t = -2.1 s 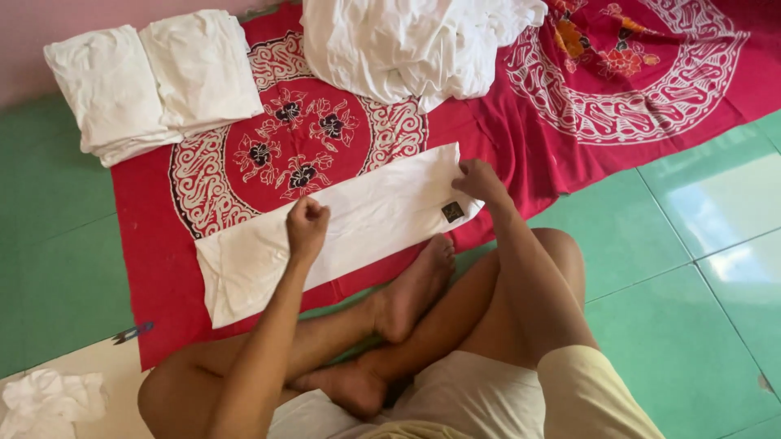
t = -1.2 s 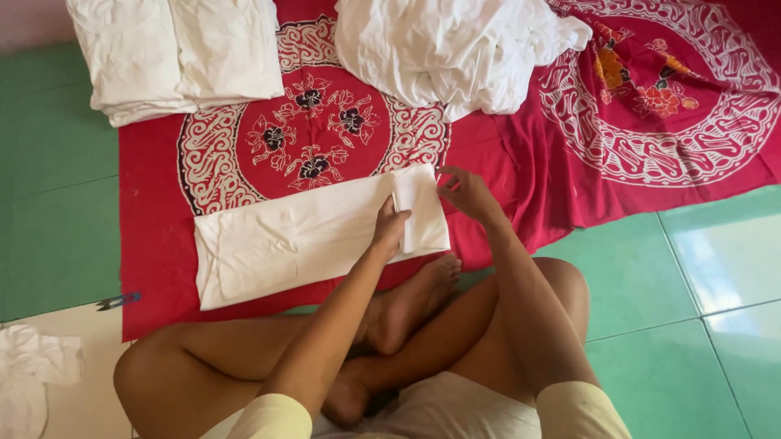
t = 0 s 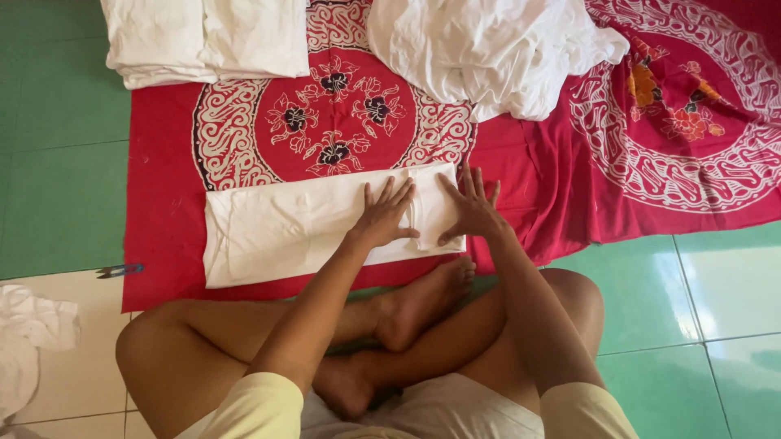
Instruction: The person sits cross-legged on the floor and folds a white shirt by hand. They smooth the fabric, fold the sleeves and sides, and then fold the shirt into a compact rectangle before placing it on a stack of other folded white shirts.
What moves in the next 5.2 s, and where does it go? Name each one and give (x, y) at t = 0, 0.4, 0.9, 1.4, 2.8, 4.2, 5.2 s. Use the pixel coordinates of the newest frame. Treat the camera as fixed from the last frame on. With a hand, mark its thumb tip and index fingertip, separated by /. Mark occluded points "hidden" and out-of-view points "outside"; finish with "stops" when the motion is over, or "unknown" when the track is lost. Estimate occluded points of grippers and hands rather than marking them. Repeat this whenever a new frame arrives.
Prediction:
white T-shirt with black label: (330, 227) (330, 228) (328, 227) (308, 226) (268, 242) (311, 205) (333, 220)
left hand: (422, 236)/(416, 187) (420, 238)/(413, 207) (459, 240)/(466, 236) (417, 249)/(404, 246) (210, 275)/(207, 272) (266, 246)/(268, 243) (296, 238)/(289, 237)
right hand: (437, 248)/(438, 175) (438, 242)/(439, 175) (472, 193)/(446, 179) (446, 192)/(441, 183) (209, 206)/(207, 190) (376, 227)/(375, 216) (377, 266)/(392, 255)

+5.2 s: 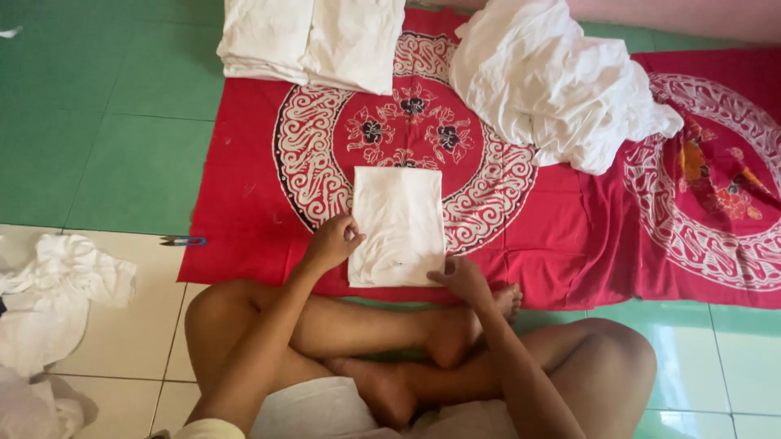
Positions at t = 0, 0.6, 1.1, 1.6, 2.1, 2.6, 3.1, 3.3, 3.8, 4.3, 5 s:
white T-shirt with black label: (397, 227) (393, 234) (400, 223) (408, 239) (415, 238) (420, 235) (398, 111) (366, 32) (368, 44) (351, 33) (356, 32)
left hand: (362, 237)/(355, 235) (402, 190)/(402, 166) (381, 177)/(383, 168) (360, 220)/(357, 223) (382, 224)/(371, 199) (412, 255)/(391, 195) (350, 180)/(343, 174) (346, 179)/(346, 174) (344, 174)/(348, 173) stops
right hand: (429, 277)/(442, 270) (423, 268)/(427, 261) (449, 239)/(450, 234) (455, 221)/(468, 212) (441, 231)/(462, 200) (414, 232)/(420, 224) (388, 95)/(385, 91) (362, 17)/(350, 15) outside (336, 5)/(333, 4) (321, 79)/(305, 45)

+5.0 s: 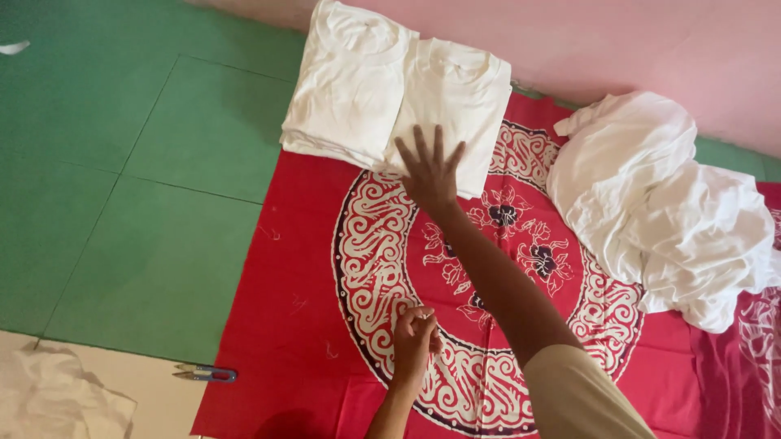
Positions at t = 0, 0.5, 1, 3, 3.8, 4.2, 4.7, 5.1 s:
white T-shirt: hidden hidden hidden outside (735, 245) (771, 301) (632, 389) (637, 395)
left hand: (433, 315)/(433, 310) (438, 316)/(439, 312) (440, 317)/(440, 317) (456, 366)/(441, 324) (464, 360)/(443, 318) (467, 362)/(449, 318) (468, 368)/(453, 327) (468, 370)/(453, 328)
right hand: (406, 173)/(398, 136) (412, 120)/(429, 85) (413, 87)/(437, 54) outside (709, 234)/(700, 231) (775, 339)/(763, 337) (611, 409)/(652, 376) (608, 400)/(599, 385)

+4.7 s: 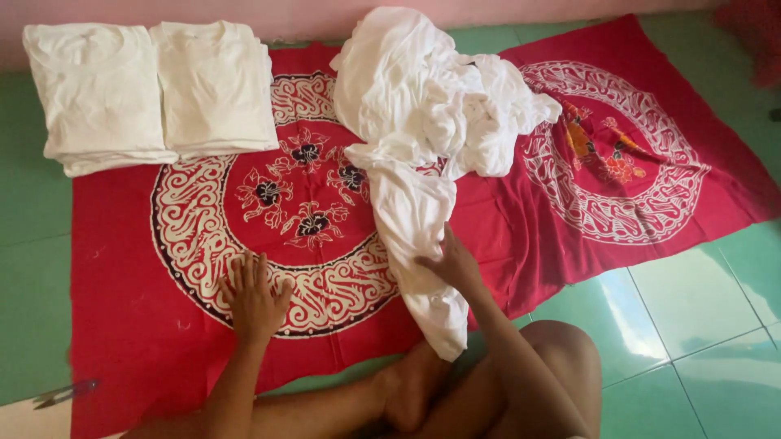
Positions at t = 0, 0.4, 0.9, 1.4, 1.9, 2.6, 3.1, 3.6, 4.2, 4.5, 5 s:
white T-shirt: (415, 238) (407, 238) (381, 252) (385, 252) (392, 249) (377, 259) (345, 286) (327, 280) (278, 274) (265, 286) (270, 265)
left hand: (287, 282)/(263, 255) (287, 283)/(262, 256) (285, 285)/(259, 257) (309, 253)/(304, 234) (359, 232)/(360, 229) (308, 275)/(312, 267) (234, 322)/(226, 319) (209, 312)/(208, 307) (256, 374)/(254, 376) (254, 371)/(251, 373) (228, 340)/(221, 342)
right hand: (414, 261)/(445, 224) (404, 255)/(395, 247) (396, 259)/(407, 228) (386, 266)/(387, 254) (386, 275)/(397, 276) (428, 251)/(422, 245) (405, 239)/(402, 233) (394, 274)/(396, 266) (247, 218)/(246, 207) (171, 287)/(142, 235) (350, 294)/(365, 272)

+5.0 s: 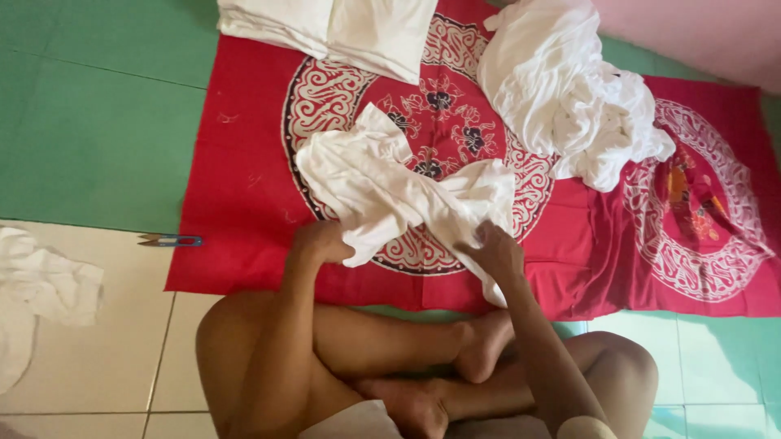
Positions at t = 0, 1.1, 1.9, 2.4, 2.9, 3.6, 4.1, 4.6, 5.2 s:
white T-shirt: (412, 195) (418, 165) (436, 159) (431, 192) (438, 197) (452, 213) (445, 215) (435, 209) (446, 180)
left hand: (355, 250)/(337, 249) (355, 242)/(340, 248) (294, 155)/(296, 165) (320, 195)/(310, 203) (319, 239)/(302, 237) (325, 252)/(310, 248) (344, 195)/(335, 184) (378, 144)/(361, 133) (321, 47)/(311, 44)
right hand: (455, 248)/(473, 234) (519, 161)/(536, 162) (562, 167)/(559, 174) (531, 230)/(546, 230) (521, 257)/(520, 258) (559, 264)/(572, 261) (542, 241)/(561, 222) (517, 139)/(528, 131) (585, 97)/(590, 106)

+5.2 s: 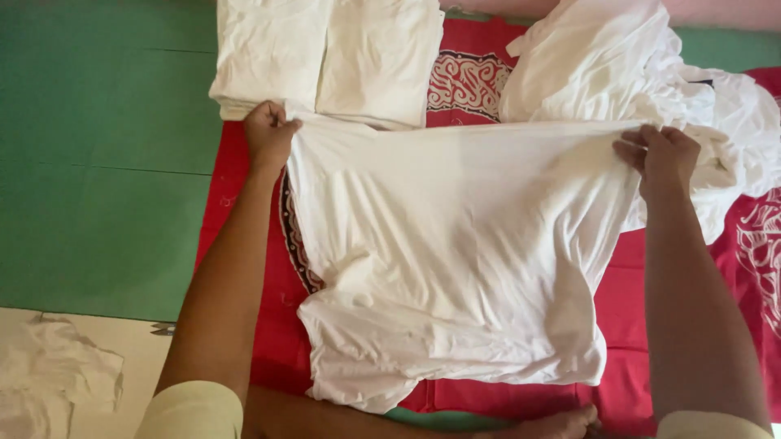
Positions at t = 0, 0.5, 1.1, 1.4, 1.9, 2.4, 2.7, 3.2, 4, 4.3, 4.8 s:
white T-shirt: (451, 250) (449, 247) (446, 254) (446, 258) (449, 267) (464, 278) (480, 303) (479, 278) (474, 284) (476, 286) (481, 306)
left hand: (299, 123)/(283, 125) (331, 152)/(322, 138) (316, 340)/(311, 340) (323, 341)/(310, 340) (314, 341)/(312, 325) (307, 344)/(310, 341) (310, 345)/(317, 343) (309, 262)/(302, 271) (322, 279)/(297, 303) (344, 397)/(325, 373) (315, 381)/(303, 391)
right hand: (641, 128)/(649, 140) (585, 205)/(605, 188) (570, 327)/(579, 322) (611, 315)/(622, 309) (608, 327)/(618, 323) (693, 374)/(712, 351) (697, 425)/(693, 411) (660, 400)/(664, 391) (657, 406)/(652, 392) (649, 406)/(649, 393) (665, 429)/(668, 402)

